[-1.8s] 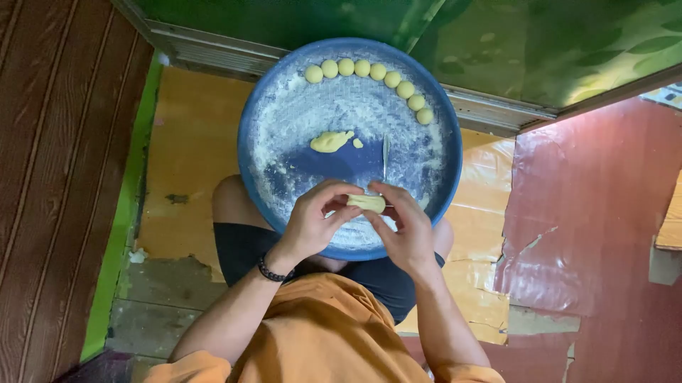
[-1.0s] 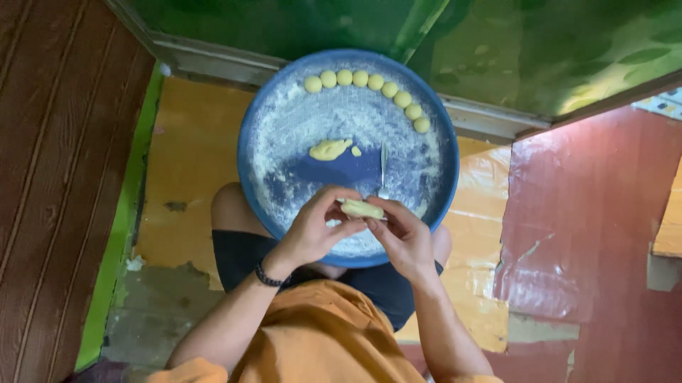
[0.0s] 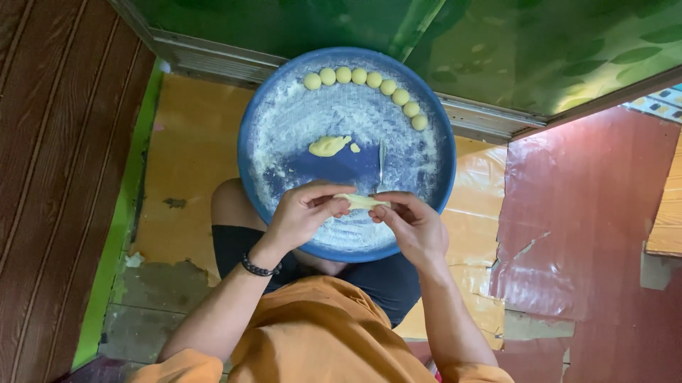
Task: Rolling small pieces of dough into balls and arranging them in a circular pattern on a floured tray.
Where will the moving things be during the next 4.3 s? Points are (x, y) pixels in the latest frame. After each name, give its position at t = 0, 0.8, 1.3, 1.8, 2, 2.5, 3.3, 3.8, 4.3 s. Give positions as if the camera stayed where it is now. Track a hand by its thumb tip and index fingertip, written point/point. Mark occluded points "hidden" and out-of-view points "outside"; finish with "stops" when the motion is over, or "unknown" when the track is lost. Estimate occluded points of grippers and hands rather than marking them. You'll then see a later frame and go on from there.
small yellow dough piece: (361, 201) (355, 180) (363, 199) (358, 205) (361, 205) (356, 209) (365, 198) (354, 191) (357, 201)
left hand: (345, 205)/(351, 191) (361, 206)/(345, 170) (357, 214)/(360, 185) (355, 212)/(354, 193) (356, 213)/(358, 190) (353, 214)/(355, 198) (346, 204)/(350, 190) (354, 203)/(348, 179) (354, 210)/(358, 189)
right hand: (379, 210)/(378, 198) (350, 224)/(373, 183) (366, 209)/(368, 188) (364, 216)/(363, 195) (367, 213)/(366, 197) (364, 217)/(362, 199) (386, 201)/(391, 188) (372, 216)/(379, 188) (368, 213)/(367, 196)

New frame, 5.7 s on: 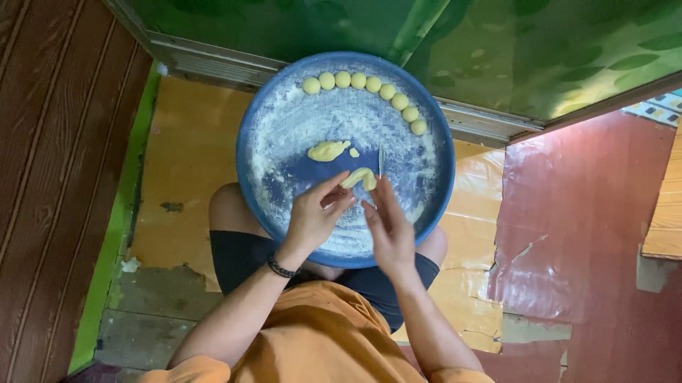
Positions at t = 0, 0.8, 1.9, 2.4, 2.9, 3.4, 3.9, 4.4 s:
small yellow dough piece: (361, 177) (359, 196) (369, 178) (364, 197) (364, 205) (361, 175) (363, 199) (364, 205)
left hand: (354, 200)/(346, 173) (355, 200)/(353, 183) (359, 200)/(351, 174) (356, 200)/(361, 181) (350, 212)/(352, 197) (343, 194)/(337, 169) (363, 206)/(362, 185) (348, 211)/(353, 195)
right hand: (368, 210)/(385, 179) (365, 204)/(364, 190) (387, 201)/(402, 171) (367, 207)/(370, 186) (380, 210)/(379, 198) (386, 194)/(396, 174) (361, 213)/(371, 183) (378, 207)/(379, 195)

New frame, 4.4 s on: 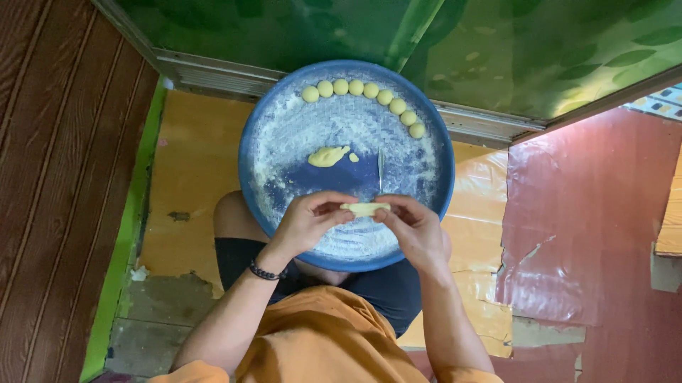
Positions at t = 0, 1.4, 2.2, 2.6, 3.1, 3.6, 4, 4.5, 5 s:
small yellow dough piece: (365, 210) (327, 221) hidden hidden hidden hidden hidden hidden hidden
left hand: (350, 216)/(354, 201) (312, 184)/(341, 169) (327, 200)/(359, 186) (317, 190)/(351, 175) (337, 200)/(361, 200) (338, 196)/(365, 176) (331, 209)/(368, 181) (342, 196)/(379, 182) (352, 200)/(388, 188)
right hand: (379, 212)/(380, 199) (345, 207)/(353, 167) (332, 213)/(342, 151) (326, 235)/(335, 172) (322, 226)/(331, 170) (335, 216)/(345, 159) (328, 218)/(338, 169) (341, 217)/(354, 163) (358, 210)/(372, 157)

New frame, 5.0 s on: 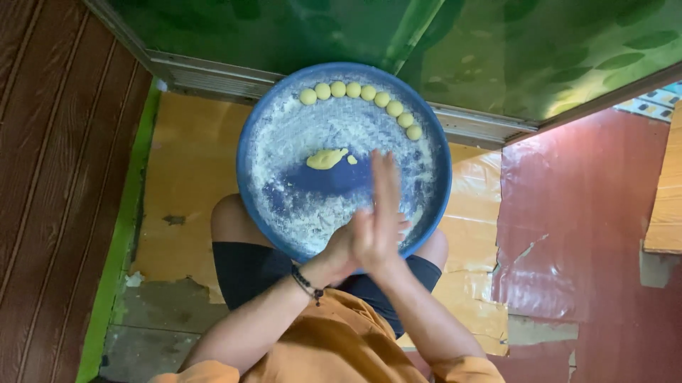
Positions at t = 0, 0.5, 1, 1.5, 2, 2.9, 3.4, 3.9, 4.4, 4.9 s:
left hand: (351, 200)/(386, 189) (349, 214)/(365, 215) (338, 194)/(365, 178) (326, 183)/(360, 168) (326, 200)/(367, 180) (324, 192)/(367, 188) (320, 178)/(359, 171) (328, 217)/(371, 202) (346, 207)/(358, 213) (325, 166)/(371, 163)
right hand: (358, 209)/(372, 158) (347, 212)/(355, 170) (318, 258)/(325, 203) (343, 222)/(348, 172) (348, 212)/(363, 160) (341, 200)/(358, 152) (311, 240)/(318, 192) (324, 215)/(335, 171) (341, 203)/(352, 158) (340, 222)/(345, 191)

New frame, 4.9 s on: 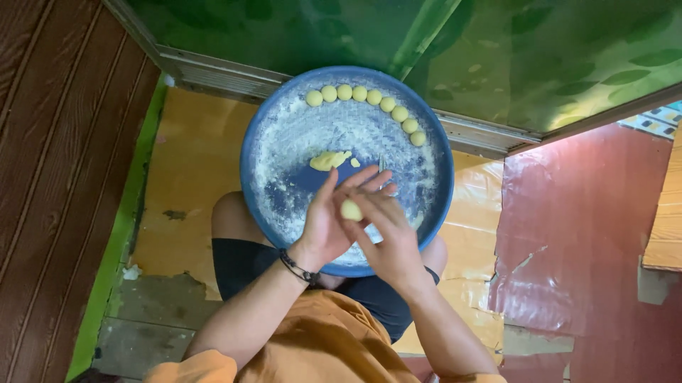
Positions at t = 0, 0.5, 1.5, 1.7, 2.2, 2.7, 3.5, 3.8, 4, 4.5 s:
small yellow dough piece: (351, 211) (353, 222) (354, 209) (347, 217) (344, 209) (347, 210) (353, 210) (351, 210) (350, 210) (367, 217)
left hand: (331, 167)/(376, 165) (347, 187)/(364, 184) (337, 166)/(373, 145) (337, 168)/(378, 160) (333, 167)/(366, 154) (351, 225)/(340, 186) (341, 168)/(375, 159) (349, 184)/(393, 163) (334, 167)/(370, 154) (355, 178)/(371, 190)
right hand: (343, 222)/(350, 192) (370, 209)/(353, 164) (349, 221)/(352, 188) (343, 231)/(336, 197) (456, 224)/(429, 160) (397, 219)/(381, 167) (358, 225)/(358, 186) (331, 220)/(323, 176) (476, 232)/(447, 160) (368, 220)/(354, 200)

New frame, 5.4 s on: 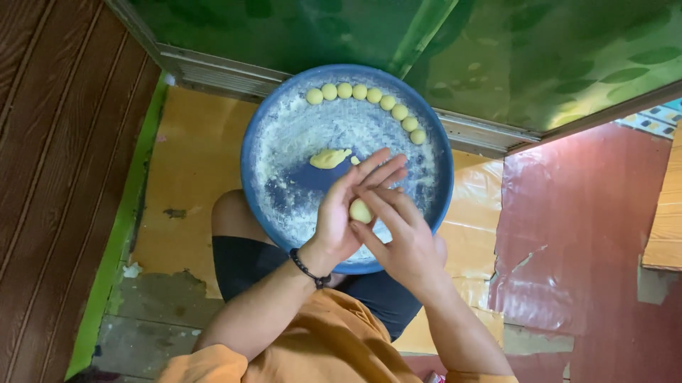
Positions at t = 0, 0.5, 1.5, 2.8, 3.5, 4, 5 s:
small yellow dough piece: (361, 211) (362, 208) (363, 211) (357, 211) (360, 210) (360, 210) (433, 150)
left hand: (355, 167)/(388, 147) (348, 167)/(385, 156) (361, 176)/(385, 167) (338, 165)/(381, 160) (341, 168)/(383, 163) (345, 165)/(388, 165) (329, 217)/(340, 213)
right hand: (353, 222)/(360, 188) (355, 216)/(367, 178) (360, 221)/(362, 179) (354, 224)/(362, 182) (361, 221)/(365, 179) (359, 222)/(362, 184) (430, 156)/(434, 142)

